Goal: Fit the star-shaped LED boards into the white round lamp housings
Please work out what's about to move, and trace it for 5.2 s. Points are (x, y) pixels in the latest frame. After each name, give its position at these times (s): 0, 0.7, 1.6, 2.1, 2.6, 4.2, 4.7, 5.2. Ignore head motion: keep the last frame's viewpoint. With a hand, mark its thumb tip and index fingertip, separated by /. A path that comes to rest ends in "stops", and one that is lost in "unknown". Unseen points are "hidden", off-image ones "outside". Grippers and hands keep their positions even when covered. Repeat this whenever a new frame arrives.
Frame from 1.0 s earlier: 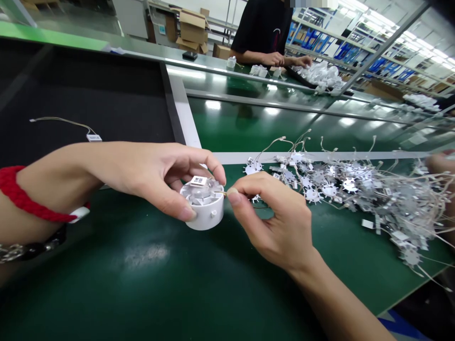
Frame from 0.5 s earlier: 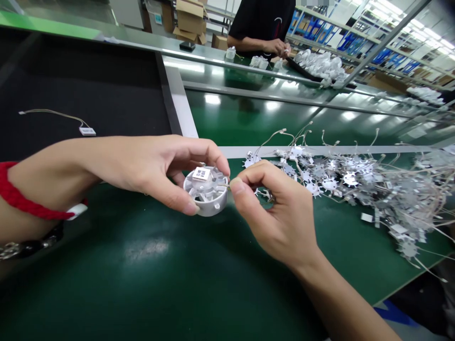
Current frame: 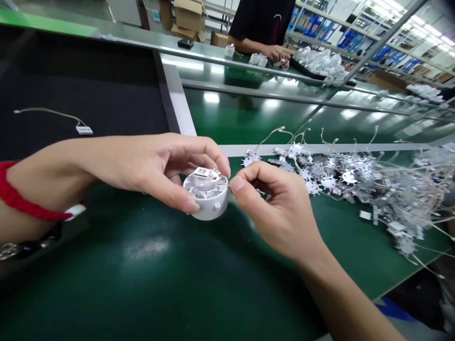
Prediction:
white round lamp housing with LED board: (207, 194) (208, 197) (202, 187) (208, 182) hidden (189, 71) (196, 70) (196, 70)
left hand: (202, 204)/(227, 184) (198, 210)/(225, 184) (195, 198)/(228, 151) (188, 194)/(224, 159) (216, 179)/(208, 182) unknown
right hand: (232, 180)/(237, 199) (236, 184)/(248, 206) (213, 204)/(212, 172) (215, 197)/(224, 175) (239, 144)/(252, 125) (198, 87)/(212, 76) (204, 90)/(216, 83) (210, 101)/(217, 96)

